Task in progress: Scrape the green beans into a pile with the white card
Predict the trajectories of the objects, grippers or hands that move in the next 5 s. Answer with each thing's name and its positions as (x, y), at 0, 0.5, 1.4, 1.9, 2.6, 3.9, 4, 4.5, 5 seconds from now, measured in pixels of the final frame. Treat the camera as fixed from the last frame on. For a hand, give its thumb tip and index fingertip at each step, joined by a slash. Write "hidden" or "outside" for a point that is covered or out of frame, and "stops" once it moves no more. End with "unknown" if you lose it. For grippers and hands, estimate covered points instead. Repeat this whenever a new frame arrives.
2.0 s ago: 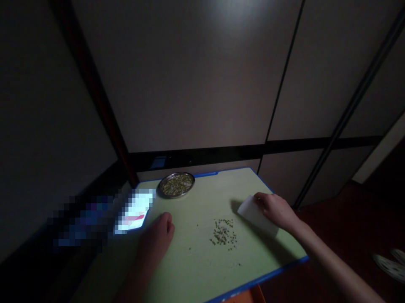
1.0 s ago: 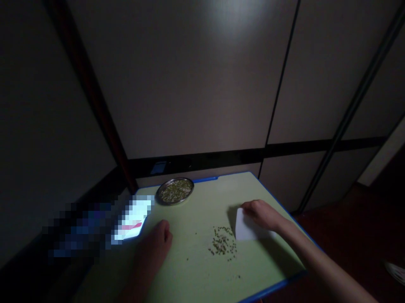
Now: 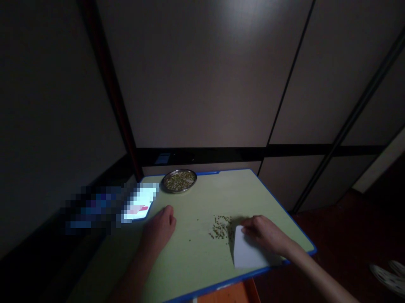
white card: (253, 249) (251, 253) (241, 259) (252, 240) (252, 240) (222, 238) (220, 240) (220, 256) (220, 262)
right hand: (246, 230)/(246, 238) (241, 234)/(244, 243) (236, 238)/(237, 247) (250, 225)/(246, 226) (254, 227)/(250, 231) (222, 225)/(222, 231) (217, 226)/(219, 232) (214, 237)/(216, 244) (214, 241)/(219, 250)

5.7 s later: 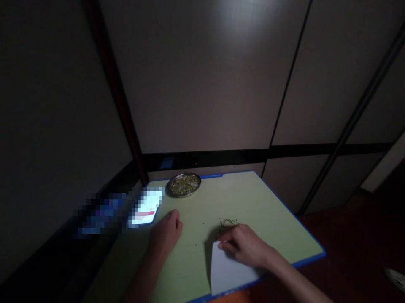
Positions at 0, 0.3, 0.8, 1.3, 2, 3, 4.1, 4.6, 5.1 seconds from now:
white card: (231, 267) (233, 261) (264, 247) (270, 230) (255, 215) (233, 207) (224, 222) stops
loose green beans: (227, 225) (227, 227) (228, 233) (228, 233) (228, 233) (228, 233) (230, 238) stops
right hand: (223, 246)/(230, 256) (230, 242)/(230, 250) (278, 233)/(272, 227) (285, 230)/(282, 224) (265, 205)/(263, 203) (240, 200)/(240, 186) (231, 211)/(228, 206) stops

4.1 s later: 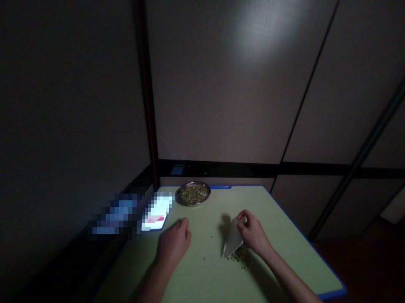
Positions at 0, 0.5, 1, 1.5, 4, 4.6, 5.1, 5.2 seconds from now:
white card: (234, 237) (234, 239) (235, 237) (238, 240) (226, 205) (225, 213) (224, 226) (223, 229)
loose green beans: (239, 255) (240, 255) (239, 257) (244, 259) (243, 242) stops
right hand: (241, 226)/(238, 221) (242, 230)/(240, 225) (242, 228)/(239, 223) (245, 230)/(242, 226) (231, 199)/(227, 196) (226, 207)/(219, 205) (226, 217)/(218, 220) (224, 219)/(216, 222)

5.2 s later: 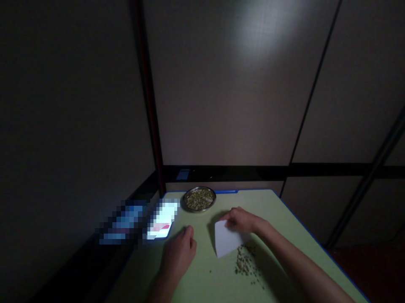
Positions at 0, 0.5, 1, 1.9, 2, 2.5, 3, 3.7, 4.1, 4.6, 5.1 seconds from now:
white card: (230, 237) (221, 248) (215, 259) (213, 277) (211, 279) (207, 284) (208, 285) (255, 269) (251, 280) (252, 279) (253, 267)
right hand: (231, 226)/(222, 230) (219, 235)/(211, 238) (211, 245)/(202, 245) (204, 266)/(198, 264) (203, 268)/(197, 266) (198, 274)/(193, 272) (202, 272)/(197, 274) (255, 249)/(251, 253) (251, 256)/(246, 261) (252, 257)/(246, 255) (255, 249)/(252, 253)

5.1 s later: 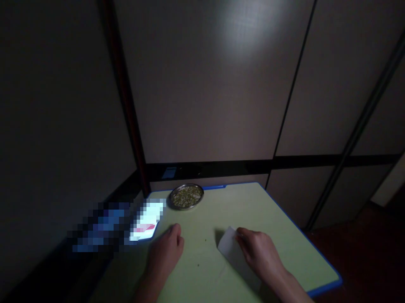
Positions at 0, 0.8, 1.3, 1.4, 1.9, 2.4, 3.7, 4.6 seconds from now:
white card: (239, 257) (235, 248) (234, 244) (234, 243) (221, 247) (206, 253) (238, 252) (202, 264)
right hand: (241, 240)/(239, 244) (238, 237)/(238, 244) (238, 234)/(238, 240) (239, 233)/(239, 239) (224, 237)/(225, 244) (205, 242)/(206, 246) (240, 236)/(237, 238) (204, 251)/(202, 256)

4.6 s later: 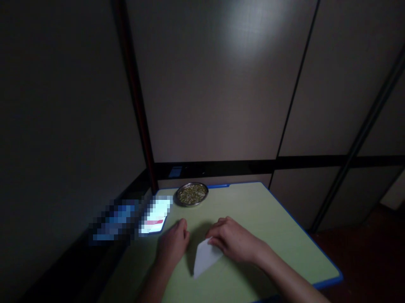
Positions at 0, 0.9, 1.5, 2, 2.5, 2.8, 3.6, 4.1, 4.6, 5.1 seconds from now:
white card: (208, 254) (211, 267) (224, 267) (228, 277) (232, 282) (232, 282) (234, 278) (274, 241) (280, 234) (251, 214)
loose green beans: hidden (247, 237) (253, 242) (239, 237) stops
right hand: (210, 243)/(208, 247) (208, 250)/(204, 253) (220, 247)/(222, 255) (227, 254)/(231, 265) (230, 258)/(233, 268) (230, 259)/(230, 267) (234, 253)/(234, 260) (286, 230)/(283, 234) (286, 221)/(284, 218) (254, 204)/(251, 200)

